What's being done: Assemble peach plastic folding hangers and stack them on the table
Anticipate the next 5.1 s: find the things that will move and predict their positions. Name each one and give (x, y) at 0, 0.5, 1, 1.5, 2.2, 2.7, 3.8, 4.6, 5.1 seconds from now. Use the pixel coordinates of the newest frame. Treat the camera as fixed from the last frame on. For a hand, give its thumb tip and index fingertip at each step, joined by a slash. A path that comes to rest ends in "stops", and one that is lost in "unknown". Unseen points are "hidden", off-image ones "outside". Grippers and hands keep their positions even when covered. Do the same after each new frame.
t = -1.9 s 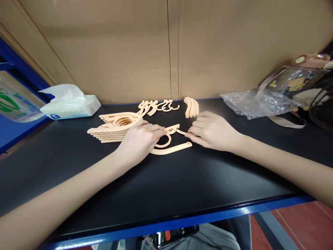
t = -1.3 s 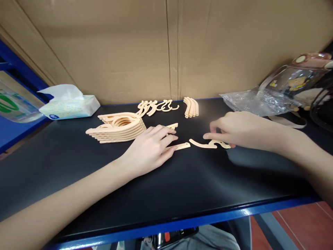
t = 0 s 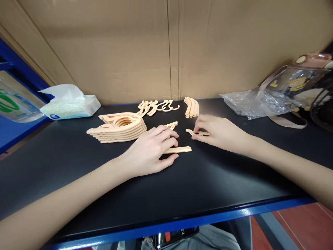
peach folding hanger: (173, 149) (176, 146) (176, 139) (177, 139) (178, 141) (177, 140) (178, 141) stops
small peach notched hanger piece: (200, 133) (194, 130) (195, 132) (194, 134) (193, 139) stops
left hand: (176, 154)/(177, 150) (175, 149)/(171, 151) (174, 144)/(171, 146) (174, 146)/(174, 148) (175, 148)/(176, 149) (174, 147)/(176, 148) (175, 147)/(172, 151) (175, 148)/(175, 151) (176, 148)/(175, 151)
right hand: (194, 135)/(197, 136) (196, 133)/(196, 134) (191, 136)/(197, 142) (185, 137)/(198, 144) (187, 142)/(195, 141) (185, 140)/(198, 143) (185, 140)/(201, 144) (185, 141)/(198, 143) (186, 143)/(196, 138)

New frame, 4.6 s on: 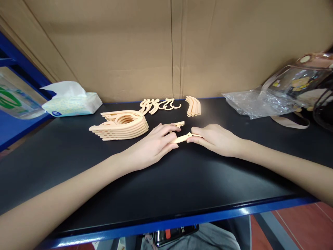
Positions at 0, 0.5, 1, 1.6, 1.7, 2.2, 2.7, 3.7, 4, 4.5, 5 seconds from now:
peach folding hanger: (180, 140) (181, 139) (181, 141) (181, 142) (181, 142) (181, 142) (174, 147) (171, 154) (171, 154) (170, 152) (173, 148)
small peach notched hanger piece: (197, 135) (196, 136) (197, 138) (198, 140) (198, 140) (199, 140) (201, 143) (183, 148) (182, 148) (177, 152) (177, 146)
left hand: (177, 146)/(177, 149) (178, 146)/(177, 149) (178, 147)/(179, 150) (178, 148)/(177, 151) (178, 148)/(178, 150) (177, 148)/(177, 151) (180, 155)/(178, 135) (180, 167)/(175, 125) (180, 166)/(175, 123) (180, 165)/(175, 123) (181, 164)/(179, 124)
right hand: (187, 139)/(200, 142) (189, 141)/(198, 137) (189, 143)/(201, 137) (189, 143)/(201, 142) (189, 143)/(201, 142) (189, 143)/(202, 143) (198, 148)/(200, 148) (192, 171)/(197, 164) (193, 170)/(189, 161) (195, 165)/(179, 161) (195, 149)/(176, 149)

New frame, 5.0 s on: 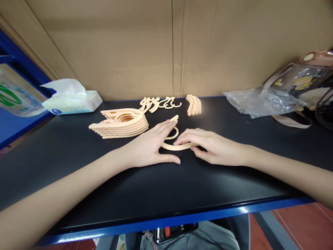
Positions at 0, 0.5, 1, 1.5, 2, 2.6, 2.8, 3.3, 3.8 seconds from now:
peach folding hanger: (173, 147) (177, 143) (182, 145) (185, 146) (182, 142) (180, 138) (180, 138) (180, 138) (177, 126)
small peach notched hanger piece: (177, 144) (182, 144) (187, 147) (190, 139) (186, 134) (184, 127) (184, 127) (183, 127) (181, 113)
left hand: (181, 162)/(179, 122) (167, 139)/(181, 126) (169, 144)/(183, 130) (181, 157)/(183, 128) (182, 159)/(182, 124) (180, 154)/(179, 121) (180, 154)/(179, 121) (181, 155)/(179, 121) (176, 139)/(174, 110)
right hand: (195, 147)/(176, 147) (194, 135)/(184, 134) (193, 133)/(187, 132) (193, 135)/(189, 136) (190, 130)/(188, 129) (189, 134)/(195, 139) (188, 133)/(195, 139) (188, 133)/(194, 139) (197, 115)/(195, 131)

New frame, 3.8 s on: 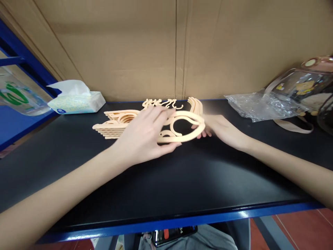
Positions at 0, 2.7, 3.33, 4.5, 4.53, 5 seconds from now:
peach folding hanger: (178, 128) hidden hidden (122, 117) stops
right hand: (198, 118)/(196, 133) (191, 142)/(182, 133) stops

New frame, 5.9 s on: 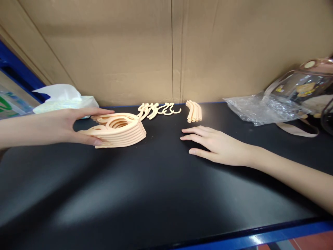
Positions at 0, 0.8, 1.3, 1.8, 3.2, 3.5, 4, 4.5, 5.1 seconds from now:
pair of peach curved hanger arms: (198, 110) (198, 110) (198, 110) (198, 110) (198, 114) (197, 113) (203, 108) (193, 146) (194, 144)
left hand: (103, 139)/(108, 114) (105, 138)/(109, 114) (104, 138)/(110, 113) (108, 136)/(110, 97) unknown

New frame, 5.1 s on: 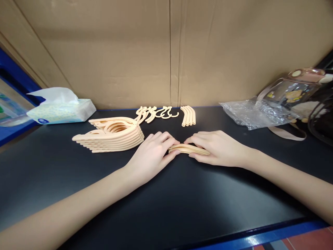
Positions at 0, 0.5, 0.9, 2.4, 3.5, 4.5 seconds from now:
pair of peach curved hanger arms: (191, 149) (191, 150) (190, 154) (192, 170) stops
peach hanger hook: (158, 111) (158, 111) (158, 111) (158, 111) (156, 111) (191, 144)
left hand: (180, 152)/(179, 147) (179, 152)/(178, 150) (178, 157)/(176, 155) (167, 147)/(182, 144) (168, 149)/(179, 144) (169, 150)/(179, 144)
right hand: (193, 155)/(187, 148) (193, 154)/(192, 151) (190, 160)/(191, 155) (190, 151)/(190, 150) (160, 113)/(162, 115) (201, 154)/(202, 157)

